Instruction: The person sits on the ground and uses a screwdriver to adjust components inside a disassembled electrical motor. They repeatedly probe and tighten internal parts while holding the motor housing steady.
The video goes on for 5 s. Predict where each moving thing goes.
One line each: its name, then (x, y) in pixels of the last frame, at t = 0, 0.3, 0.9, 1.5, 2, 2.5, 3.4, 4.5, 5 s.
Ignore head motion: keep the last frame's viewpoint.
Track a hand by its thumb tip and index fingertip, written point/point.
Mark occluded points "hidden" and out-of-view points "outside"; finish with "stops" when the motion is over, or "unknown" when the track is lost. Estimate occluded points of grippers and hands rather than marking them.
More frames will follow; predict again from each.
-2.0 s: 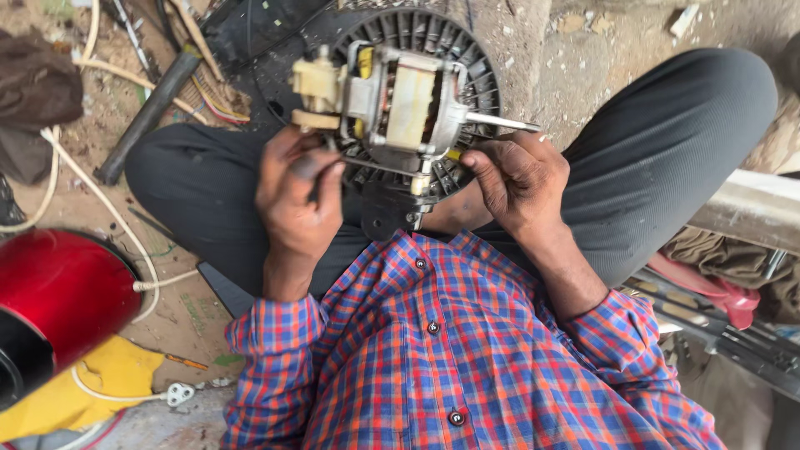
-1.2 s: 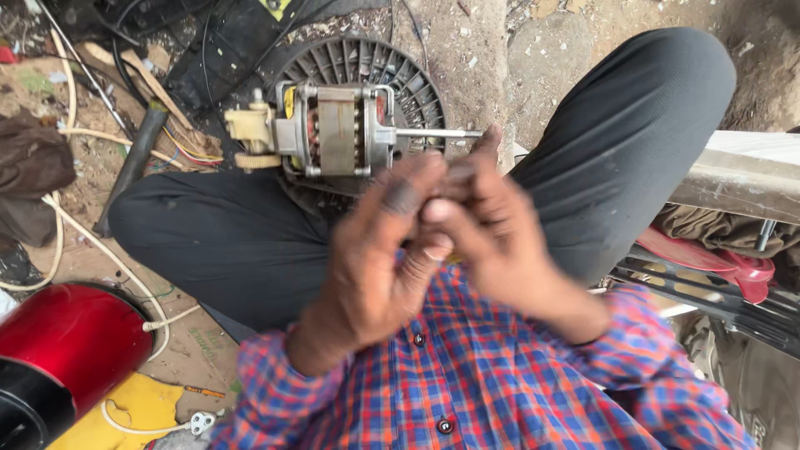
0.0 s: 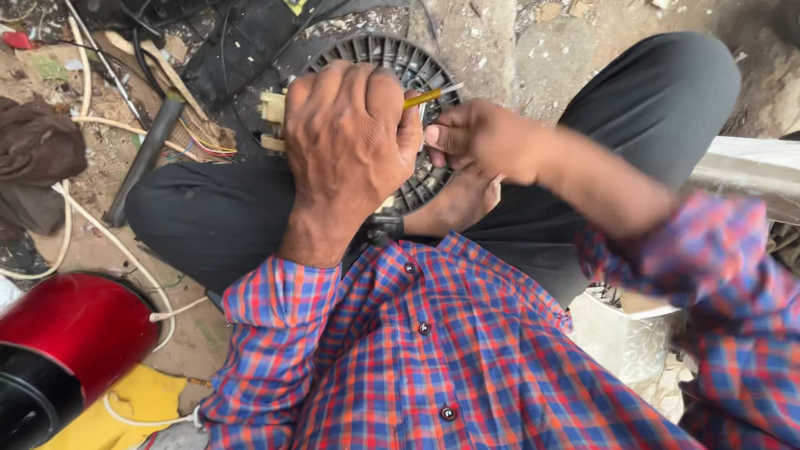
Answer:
yellow screwdriver: (410, 103) (406, 112) (404, 112) (382, 107) (474, 116) (487, 115) (482, 141) (466, 124) (463, 120)
left hand: (410, 100)/(387, 98) (403, 107)/(382, 108) (395, 109)/(376, 113) (397, 94)/(365, 93) (429, 167)/(315, 50) (401, 146)/(332, 67) (406, 141)/(349, 77) stops
right hand: (430, 140)/(442, 136) (437, 152)/(449, 134) (433, 160)/(442, 143) (442, 137)/(453, 110) (490, 144)/(487, 116) (463, 139)/(475, 123) (454, 154)/(478, 163) (460, 139)/(464, 106) (460, 137)/(464, 105)

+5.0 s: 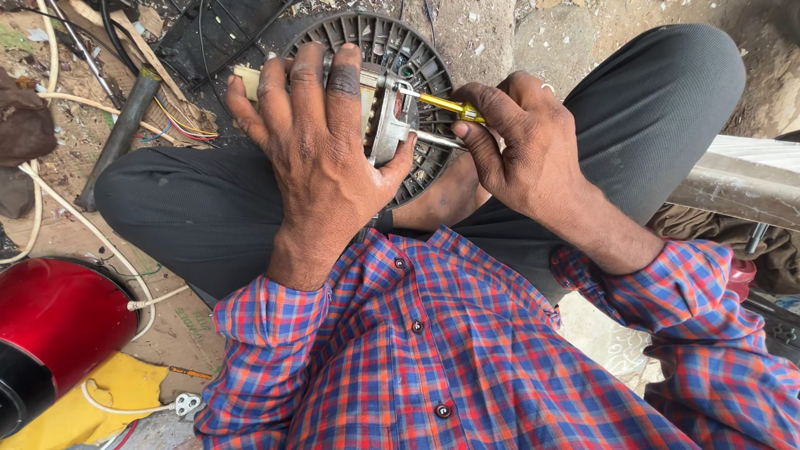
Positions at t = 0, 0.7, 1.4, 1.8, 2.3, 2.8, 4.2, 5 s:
electric fan motor with cream gearbox: (355, 111) (356, 110) (355, 111) (355, 116) (361, 123) (371, 123) (343, 129) (346, 126)
yellow screwdriver: (460, 109) (460, 106) (452, 106) (455, 108) (482, 116) (503, 103) (463, 122) (465, 109)
left hand: (401, 130)/(345, 61) (402, 129)/(344, 60) (404, 132)/(347, 58) (423, 152)/(343, 48) (367, 180)/(262, 61) (377, 185)/(271, 65) (396, 172)/(312, 64) (397, 169)/(317, 66)
right hand: (456, 126)/(461, 93) (457, 126)/(461, 93) (450, 107)/(468, 108) (447, 124)/(461, 105) (476, 133)/(482, 124) (487, 117)/(509, 92) (453, 139)/(465, 104) (458, 118)/(464, 125)

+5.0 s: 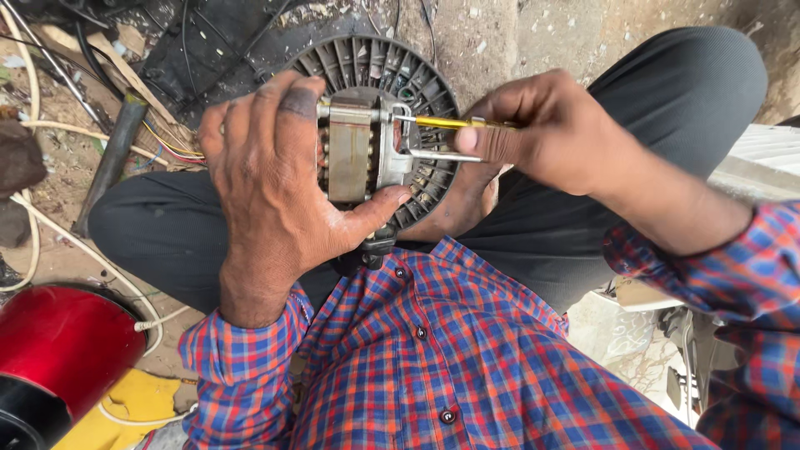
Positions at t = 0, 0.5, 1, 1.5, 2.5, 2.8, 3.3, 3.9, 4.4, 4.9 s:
electric fan motor with cream gearbox: (346, 150) (348, 149) (347, 145) (344, 140) (346, 138) (342, 138) (308, 89) (310, 100) stops
yellow screwdriver: (472, 124) (477, 124) (471, 120) (468, 116) (457, 117) (445, 110) (426, 195) (415, 171) stops
left hand: (402, 189)/(312, 90) (406, 187)/(319, 86) (400, 182)/(316, 84) (400, 177)/(318, 78) (396, 178)/(321, 76) (395, 177)/(318, 75) (361, 114)/(287, 66) (353, 136)/(295, 52) (356, 130)/(296, 48) (362, 133)/(303, 45)
right hand: (465, 135)/(472, 139) (460, 157)/(480, 116) (456, 150)/(482, 112) (454, 140)/(483, 107) (446, 139)/(461, 102) (441, 123)/(458, 121) (442, 214)/(432, 186) (426, 186)/(417, 159) stops

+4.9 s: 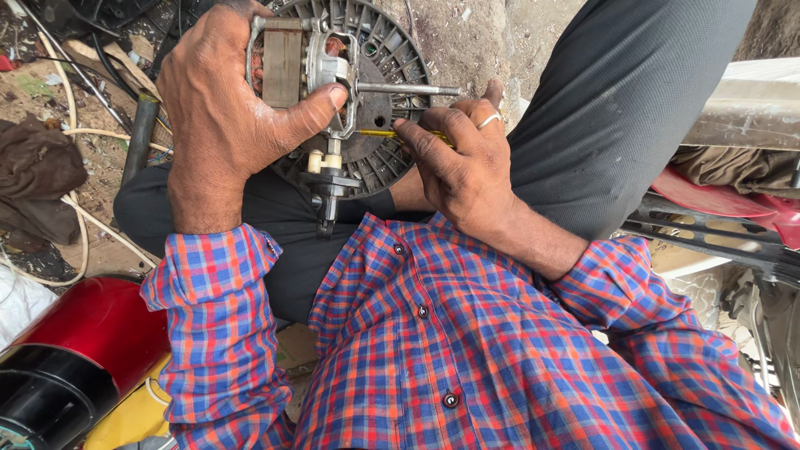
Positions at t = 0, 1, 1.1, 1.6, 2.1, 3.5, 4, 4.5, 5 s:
electric fan motor with cream gearbox: (288, 72) (301, 78) (302, 78) (301, 78) (301, 80) (313, 89) (306, 79) stops
left hand: (340, 98)/(274, 16) (350, 103)/(274, 61) (352, 109)/(277, 65) (354, 107)/(279, 68) (354, 107)/(278, 57) (363, 120)/(287, 61) (363, 110)/(283, 62) (356, 104)/(276, 71) (353, 106)/(276, 65)
right hand: (415, 150)/(398, 123) (392, 159)/(417, 135) (394, 154)/(425, 144) (396, 162)/(417, 133) (398, 151)/(428, 152) (401, 148)/(428, 147) (396, 158)/(418, 147) (394, 163)/(410, 143) (389, 162)/(413, 146)

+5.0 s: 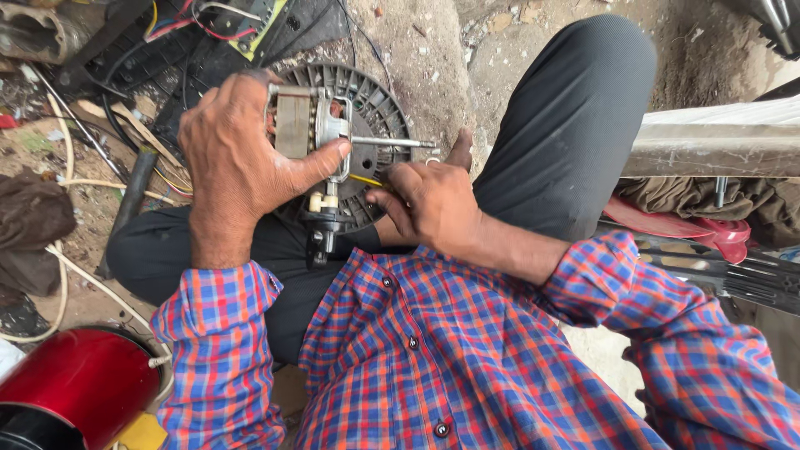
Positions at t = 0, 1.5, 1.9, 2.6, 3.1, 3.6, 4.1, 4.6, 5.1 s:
electric fan motor with cream gearbox: (295, 127) (288, 135) (290, 135) (295, 147) (303, 140) (304, 141) (308, 141) (299, 136) (299, 136)
yellow screwdriver: (378, 184) (366, 189) (355, 187) (356, 204) (380, 190) (380, 190) (380, 190) (410, 191) (255, 256)
left hand: (341, 151)/(272, 117) (311, 167)/(266, 108) (320, 165)/(276, 107) (349, 166)/(263, 82) (268, 167)/(209, 124) (271, 166)/(214, 115) (282, 167)/(224, 119) (253, 231)/(222, 215) (274, 239)/(286, 232)
right hand: (374, 200)/(395, 185) (374, 210)/(376, 182) (365, 192)/(393, 199) (381, 221)/(362, 192) (405, 153)/(409, 144) (414, 147)/(417, 137) (409, 147)/(408, 126) (449, 194)/(431, 176) (369, 228)/(375, 185)

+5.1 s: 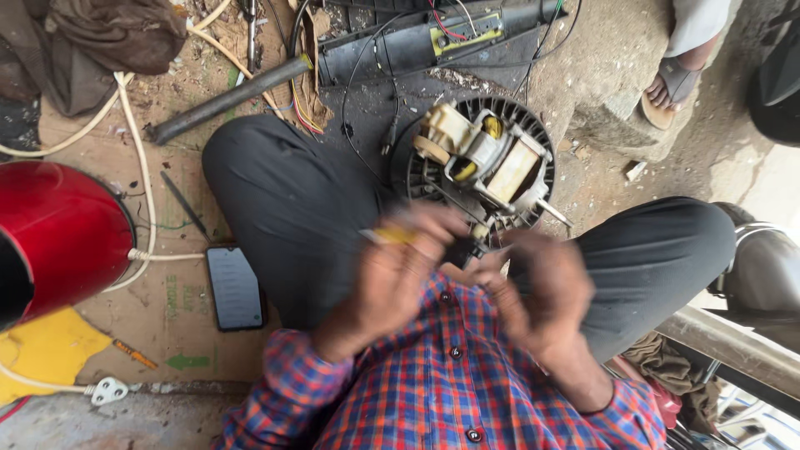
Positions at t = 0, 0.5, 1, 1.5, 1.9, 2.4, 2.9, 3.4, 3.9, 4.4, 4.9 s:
electric fan motor with cream gearbox: (500, 162) (506, 171) (511, 236) (502, 247) (519, 248) (515, 254) (505, 253) (478, 199) (475, 183) (487, 174) (483, 179)
yellow screwdriver: (395, 235) (403, 129) (374, 239) (349, 211) (391, 213) (383, 206) (415, 296) (360, 231) (339, 232) (365, 232) (530, 197)
left hand: (436, 235)/(444, 234) (444, 147)/(418, 138) (459, 268)/(430, 239) (430, 237)/(394, 226) (472, 247)/(433, 232) (452, 253)/(415, 221) (455, 254)/(451, 254) (402, 234)/(392, 234) (383, 226)/(373, 232) (371, 229)/(407, 237) (500, 212)/(516, 139)
right hand: (488, 266)/(516, 236) (491, 225)/(536, 153) (512, 298)/(485, 206) (489, 312)/(485, 216) (519, 309)/(480, 219) (490, 308)/(503, 212) (550, 321)/(542, 204) (472, 248)/(514, 161) (461, 233)/(498, 148) (484, 240)/(548, 181) (543, 216)/(548, 195)

